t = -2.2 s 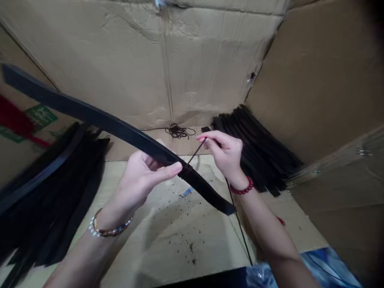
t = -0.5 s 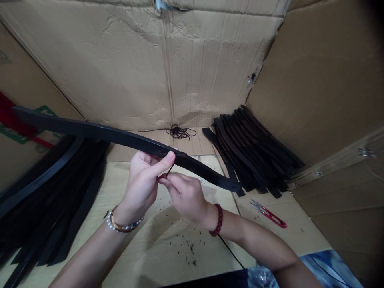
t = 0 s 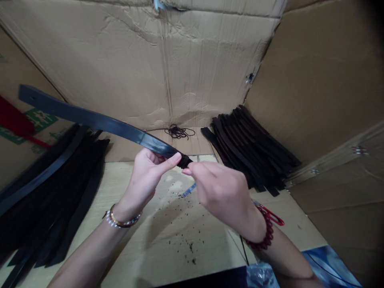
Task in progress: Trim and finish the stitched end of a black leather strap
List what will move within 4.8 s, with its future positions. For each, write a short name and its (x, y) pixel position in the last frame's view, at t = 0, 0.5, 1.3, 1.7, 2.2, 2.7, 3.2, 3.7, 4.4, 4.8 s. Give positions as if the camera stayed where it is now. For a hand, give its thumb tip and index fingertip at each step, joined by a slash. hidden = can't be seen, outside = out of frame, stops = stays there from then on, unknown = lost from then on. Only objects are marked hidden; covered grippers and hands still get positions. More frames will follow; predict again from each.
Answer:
curved black strap: (168, 151) (172, 158) (163, 149) (167, 149) (175, 156) (172, 158) (165, 150) (172, 153) (176, 158) (171, 155)
long dark brown cord: (241, 238) (242, 204) (202, 219) (228, 236) (241, 203) (219, 185) (212, 226) (239, 222) (236, 199) (218, 183)
left hand: (184, 157)/(176, 153) (190, 166)/(183, 161) (179, 153)/(171, 156) (182, 152)/(173, 151) (191, 166)/(186, 160) (190, 167)/(182, 164) (177, 151)/(170, 153) (186, 158)/(180, 157) (187, 161)/(180, 164) (183, 159)/(182, 158)
right hand: (186, 172)/(189, 179) (196, 156)/(195, 162) (164, 168)/(166, 185) (174, 171)/(177, 179) (194, 154)/(195, 160) (188, 161)/(194, 171) (164, 171)/(170, 189) (187, 162)/(191, 168) (194, 158)/(195, 165) (186, 160)/(189, 167)

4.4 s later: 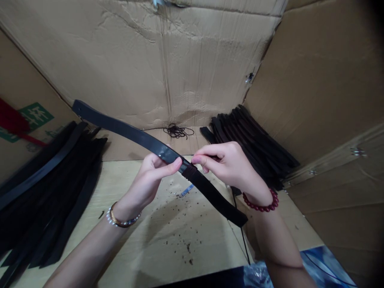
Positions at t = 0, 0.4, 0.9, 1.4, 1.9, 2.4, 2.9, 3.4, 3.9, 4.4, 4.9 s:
curved black strap: (174, 158) (169, 155) (160, 146) (159, 147) (171, 156) (160, 154) (159, 147) (170, 155) (169, 156) (173, 154) (168, 158)
long dark brown cord: (234, 200) (216, 184) (192, 215) (234, 239) (239, 205) (199, 205) (223, 243) (238, 205) (221, 190) (238, 203) (216, 190)
left hand: (185, 161)/(178, 164) (180, 159)/(179, 158) (170, 146)/(165, 153) (176, 152)/(168, 149) (186, 166)/(183, 161) (178, 160)/(175, 161) (174, 150)/(167, 147) (185, 164)/(184, 161) (182, 160)/(178, 160) (186, 159)/(182, 160) (184, 166)/(180, 162)
right hand: (192, 158)/(193, 165) (185, 160)/(187, 167) (161, 170)/(158, 183) (182, 172)/(182, 179) (194, 158)/(195, 164) (167, 166)/(176, 181) (169, 176)/(169, 189) (193, 158)/(195, 164) (187, 160)/(193, 171) (198, 158)/(199, 167) (182, 162)/(188, 172)

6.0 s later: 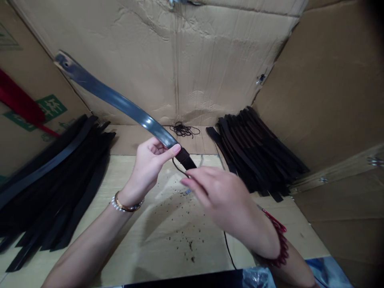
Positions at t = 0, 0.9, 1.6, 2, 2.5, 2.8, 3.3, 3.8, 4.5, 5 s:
curved black strap: (170, 143) (169, 142) (176, 145) (178, 148) (171, 141) (174, 139) (197, 137) (193, 137) (186, 143) (188, 143)
long dark brown cord: (225, 234) (208, 238) (230, 211) (226, 192) (212, 194) (208, 200) (216, 196) (215, 200) (213, 205) (211, 209)
left hand: (183, 147)/(175, 143) (181, 145)/(174, 142) (191, 155)/(185, 151) (192, 158)/(187, 154) (184, 147)/(183, 144) (178, 139)/(187, 134) (201, 164)/(201, 161) (190, 157)/(193, 166) (179, 145)/(185, 177) (180, 148)/(187, 179)
right hand: (183, 181)/(188, 185) (171, 174)/(177, 166) (190, 158)/(190, 163) (190, 158)/(191, 157) (183, 153)/(183, 158) (184, 149)/(182, 156) (204, 139)/(200, 148) (200, 145)/(194, 152) (191, 152)/(187, 160) (192, 154)/(190, 164)

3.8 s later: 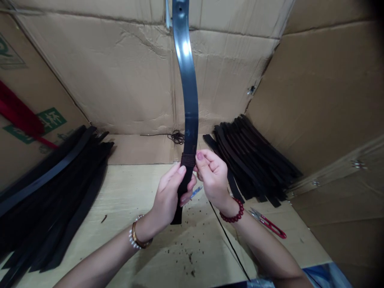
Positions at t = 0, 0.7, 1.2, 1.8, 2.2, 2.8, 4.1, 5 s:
curved black strap: (190, 146) (184, 152) (186, 152) (183, 151) (185, 151) (189, 154) (183, 155) (190, 150)
long dark brown cord: (212, 207) (211, 212) (209, 217) (213, 208) (209, 199) (211, 200) (214, 205) (220, 202)
left hand: (188, 165)/(191, 174) (177, 154)/(183, 185) (178, 156)/(185, 188) (183, 158)/(184, 170) (183, 159)/(186, 169) (188, 165)/(188, 178) (180, 159)/(177, 162) (188, 162)/(187, 163)
right hand: (197, 154)/(191, 160) (189, 160)/(185, 168) (189, 163)/(188, 172) (188, 160)/(186, 168) (187, 161)/(184, 158) (188, 165)/(178, 160) (179, 173)/(173, 166) (188, 162)/(183, 153)

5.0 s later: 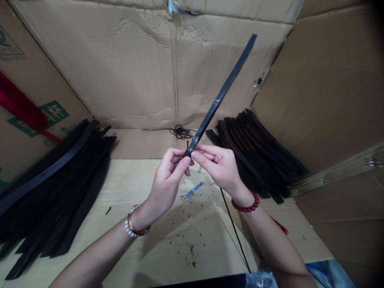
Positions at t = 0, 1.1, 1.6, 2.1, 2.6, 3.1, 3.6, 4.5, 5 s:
curved black strap: (193, 145) (194, 144) (192, 144) (194, 150) (197, 142) (197, 148) (198, 154) (197, 143) (204, 151)
long dark brown cord: (224, 198) (217, 192) (218, 193) (213, 194) (227, 198) (221, 194) (218, 196) (222, 192) (221, 194)
left hand: (191, 157)/(190, 158) (196, 164)/(196, 161) (185, 151)/(187, 173) (175, 149)/(194, 178) (193, 153)/(191, 166) (186, 153)/(197, 176) (192, 161)/(194, 195) (188, 155)/(195, 170) (191, 156)/(198, 175)
right hand: (191, 157)/(186, 148) (195, 154)/(189, 157) (190, 157)/(188, 156) (191, 162)/(179, 159) (190, 155)/(198, 157) (196, 161)/(183, 155) (196, 174)/(179, 165) (197, 153)/(203, 157) (197, 165)/(195, 156)

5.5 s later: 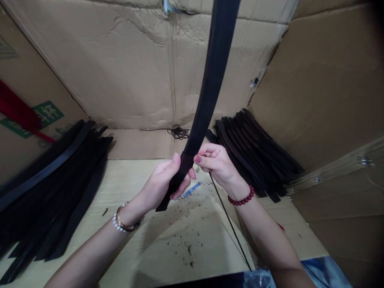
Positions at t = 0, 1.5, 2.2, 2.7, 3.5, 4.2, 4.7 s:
curved black strap: (193, 146) (196, 147) (196, 151) (189, 146) (189, 144) (196, 147) (200, 151)
left hand: (180, 153)/(192, 177) (188, 156)/(186, 165) (181, 153)/(197, 183) (194, 160)/(184, 159) (191, 164)/(180, 157) (194, 160)/(190, 164) (190, 162)/(196, 174)
right hand: (191, 159)/(198, 160) (186, 160)/(189, 151) (196, 162)/(188, 157) (188, 154)/(190, 149) (191, 157)/(197, 157) (190, 157)/(196, 155) (192, 162)/(191, 155)

